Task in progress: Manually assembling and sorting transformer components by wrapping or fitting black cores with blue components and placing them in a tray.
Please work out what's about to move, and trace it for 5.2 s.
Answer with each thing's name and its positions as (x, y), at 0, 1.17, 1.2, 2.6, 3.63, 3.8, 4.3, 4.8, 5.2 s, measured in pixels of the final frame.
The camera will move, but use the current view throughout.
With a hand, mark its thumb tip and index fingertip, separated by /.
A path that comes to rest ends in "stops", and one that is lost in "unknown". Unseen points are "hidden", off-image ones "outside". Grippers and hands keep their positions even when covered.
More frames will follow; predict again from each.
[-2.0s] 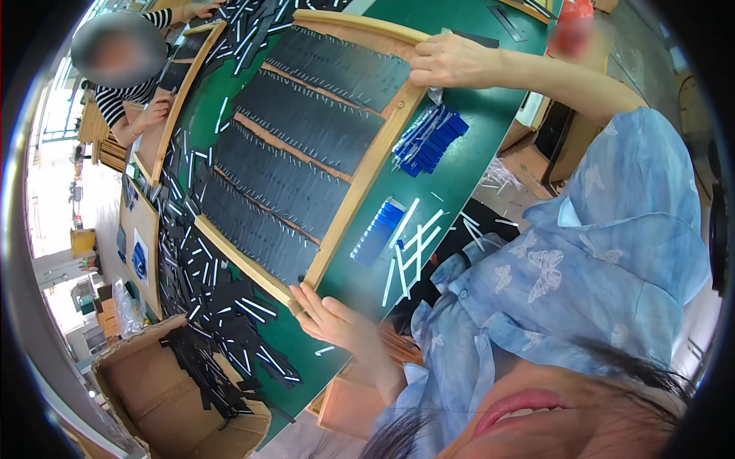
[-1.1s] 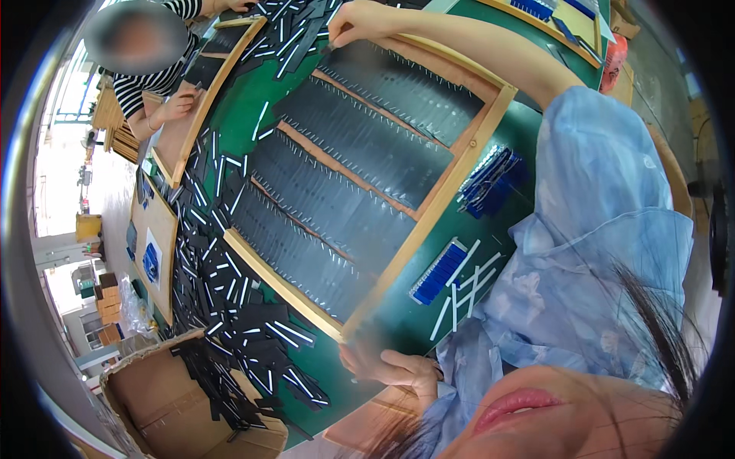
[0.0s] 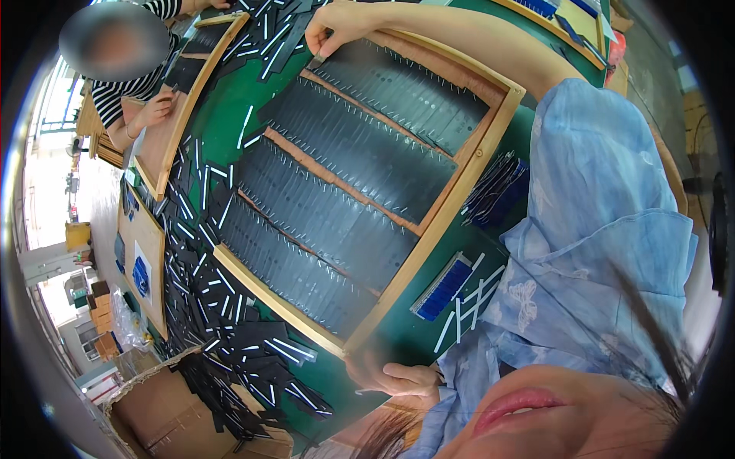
small tape-wrapped blade: (315, 63) (333, 74) (333, 74) (364, 89) (391, 100) (395, 103) (404, 107) (397, 97) (492, 107)
left hand: (384, 367)/(368, 345) (384, 370)/(365, 348) (384, 370)/(365, 348) (382, 368)/(365, 352) (382, 369)/(364, 353) (385, 370)/(365, 353) (388, 372)/(365, 354) (389, 373)/(365, 353) (424, 346)/(396, 303)
right hand: (325, 59)/(320, 53) (342, 69)/(334, 64) (342, 69)/(334, 64) (373, 86)/(368, 79) (399, 91)/(395, 91) (404, 95)/(399, 94) (413, 98)/(408, 98) (405, 88)/(400, 85) (505, 98)/(494, 89)

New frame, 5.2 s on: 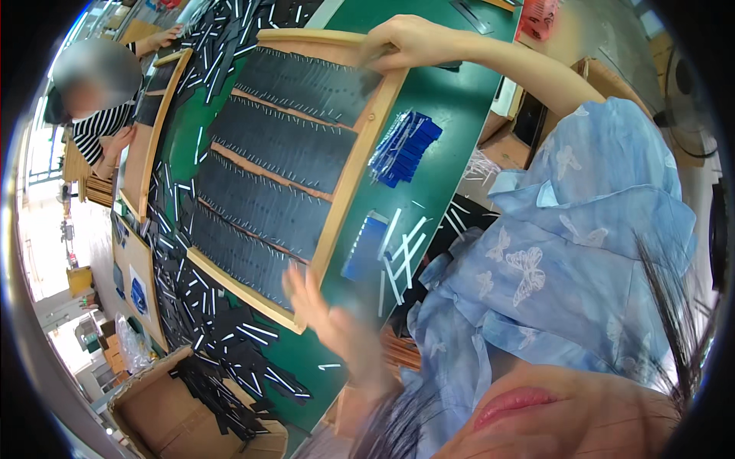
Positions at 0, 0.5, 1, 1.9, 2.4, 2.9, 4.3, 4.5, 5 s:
empty wooden tray: hidden hidden hidden hidden hidden hidden (379, 416) (379, 420) (406, 399)
left hand: (333, 305)/(308, 270) (368, 129)/(338, 117) (327, 85)/(285, 85) (313, 86)/(273, 87) (345, 87)/(300, 78) (361, 98)/(317, 83) (391, 373)/(391, 387) (384, 380)/(382, 395) (418, 371)/(416, 358)

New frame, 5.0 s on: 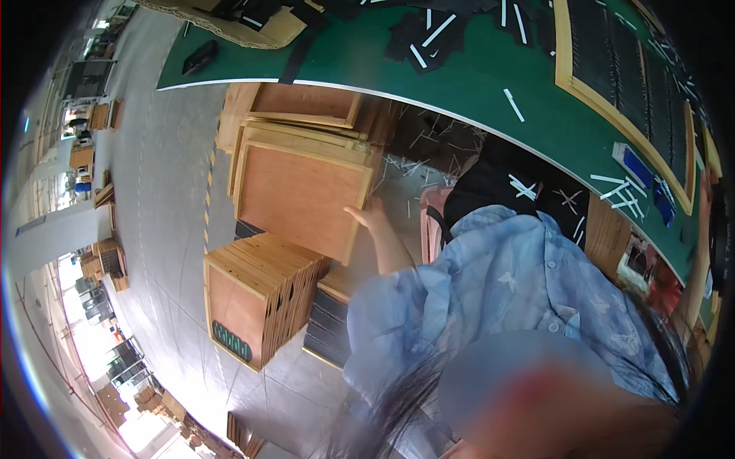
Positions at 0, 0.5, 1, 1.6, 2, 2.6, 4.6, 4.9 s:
empty wooden tray: (302, 200) (253, 242) (640, 133) (646, 98) (638, 94) (628, 86) stops
left hand: (347, 206)/(357, 199) (289, 292)/(288, 283) (283, 290)/(279, 249) (554, 29)/(539, 14) (542, 22)/(535, 11) (544, 11)/outside outside outside

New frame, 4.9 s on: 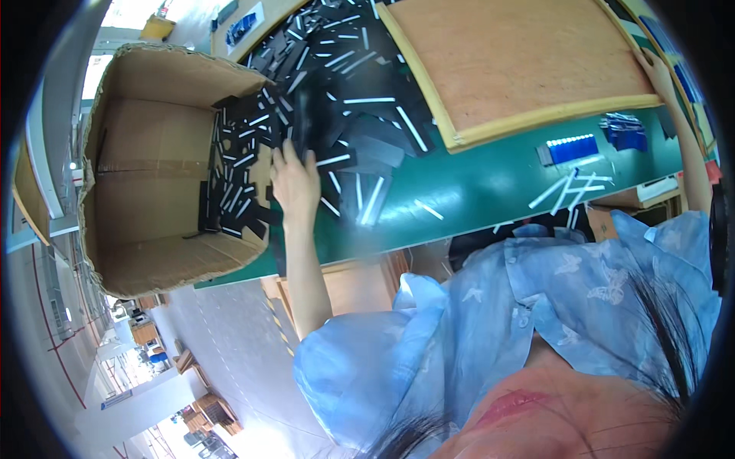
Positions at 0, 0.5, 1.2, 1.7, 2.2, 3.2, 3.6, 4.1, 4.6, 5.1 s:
small tape-wrapped blade: hidden hidden hidden (597, 151) hidden hidden (608, 147) (607, 163) (629, 187) (631, 187)
bunch of black adhesive cards: (301, 129) (332, 128) hidden hidden hidden hidden hidden hidden hidden hidden
black adhesive card: hidden hidden (379, 115) (560, 181) (502, 175) (429, 135) (462, 164) (469, 167) (562, 165) (565, 165)
strip of blue pieces: hidden hidden hidden hidden hidden hidden (571, 148) (572, 152) (577, 180) (580, 179)
white backing paper strip: hidden hidden (385, 111) (562, 184) hidden hidden hidden hidden hidden hidden
left hand: (311, 155)/(285, 140) (373, 142)/(340, 129) (382, 125)/(371, 120) (538, 189)/(536, 176) (478, 178)/(481, 170) (413, 142)/(413, 127) (434, 174)/(438, 152) (437, 186)/(448, 165) (495, 165)/(540, 159) (500, 166)/(541, 159)
right hand: (636, 52)/(639, 46) (629, 48)/(630, 44) (651, 76)/(652, 68) (593, 182)/(594, 152) (594, 243)/(594, 233) (648, 80)/(648, 77) (597, 155)/(594, 135) (596, 158)/(594, 141) (606, 184)/(611, 165) (608, 185)/(613, 163)

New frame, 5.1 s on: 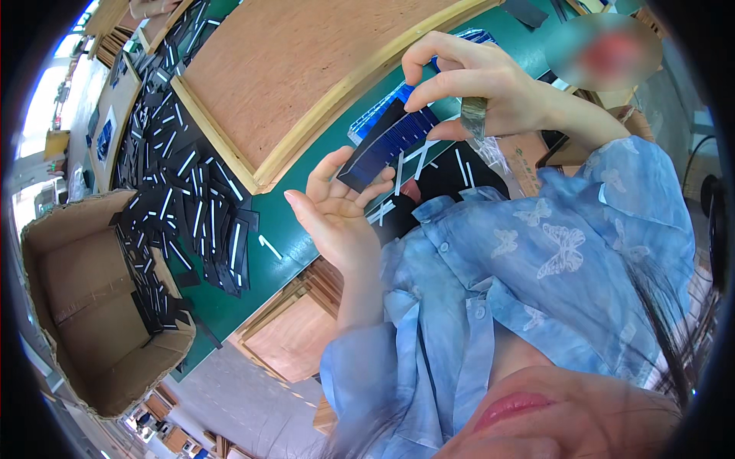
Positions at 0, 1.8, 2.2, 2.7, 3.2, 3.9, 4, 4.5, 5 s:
small tape-wrapped blade: (473, 117) (442, 85) (420, 83) (302, 78) (280, 68) (255, 56) (251, 55) (366, 104) (464, 169)
black adhesive card: (370, 141) (386, 147) (377, 153) (243, 108) (196, 56) (201, 49) stops
strip of blue pieces: (389, 149) (391, 155) (379, 158) (250, 107) hidden hidden hidden hidden hidden
black adhesive card: hidden hidden hidden hidden hidden (182, 214) (191, 229) (313, 168) (314, 175)
left hand: (280, 196)/(343, 150) (341, 167)/(356, 152) (331, 175)/(334, 158) (260, 166)/(291, 136) (316, 203)/(298, 197) (203, 226)/(191, 221) (197, 240)/(191, 244) (307, 179)/(306, 161) (276, 200)/(280, 184)
right hand: (443, 130)/(422, 106) (424, 139)/(406, 100) (397, 125)/(408, 106) (281, 156)/(255, 119) (217, 49)/(209, 42) (216, 67)/(206, 53) (239, 96)/(228, 81) (316, 164)/(300, 132) (457, 176)/(452, 170)

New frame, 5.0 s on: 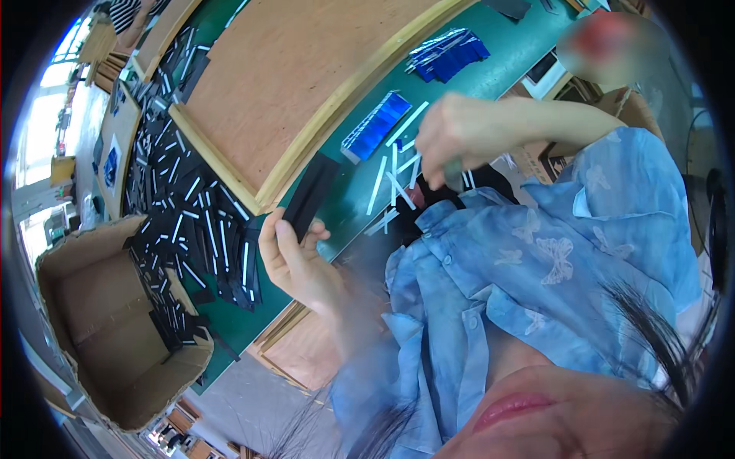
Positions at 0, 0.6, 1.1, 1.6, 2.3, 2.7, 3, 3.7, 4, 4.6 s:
small tape-wrapped blade: (454, 174) (419, 102) (426, 108) (442, 139) (441, 142) (440, 143) (434, 146) (432, 151) (427, 154) (366, 114)
black adhesive card: (309, 196) (307, 204) (308, 207) (354, 168) (358, 167) (360, 168) (368, 167) (360, 171) (355, 175) (346, 184)
strip of blue pieces: (378, 126) (374, 130) (376, 129) (368, 178) (375, 174) (376, 174) (376, 175) (369, 179) (365, 183) (352, 191)
left hand: (277, 224)/(279, 208) (269, 246)/(283, 216) (266, 251)/(284, 220) (283, 219)/(329, 179) (287, 221)/(335, 179) (331, 193)/(341, 177) (328, 193)/(340, 178) (319, 198)/(333, 182) (317, 200)/(331, 184) (317, 209)/(322, 190)
right hand: (448, 181)/(442, 177) (409, 117)/(388, 101) (412, 111)/(392, 98) (415, 154)/(391, 135) unknown

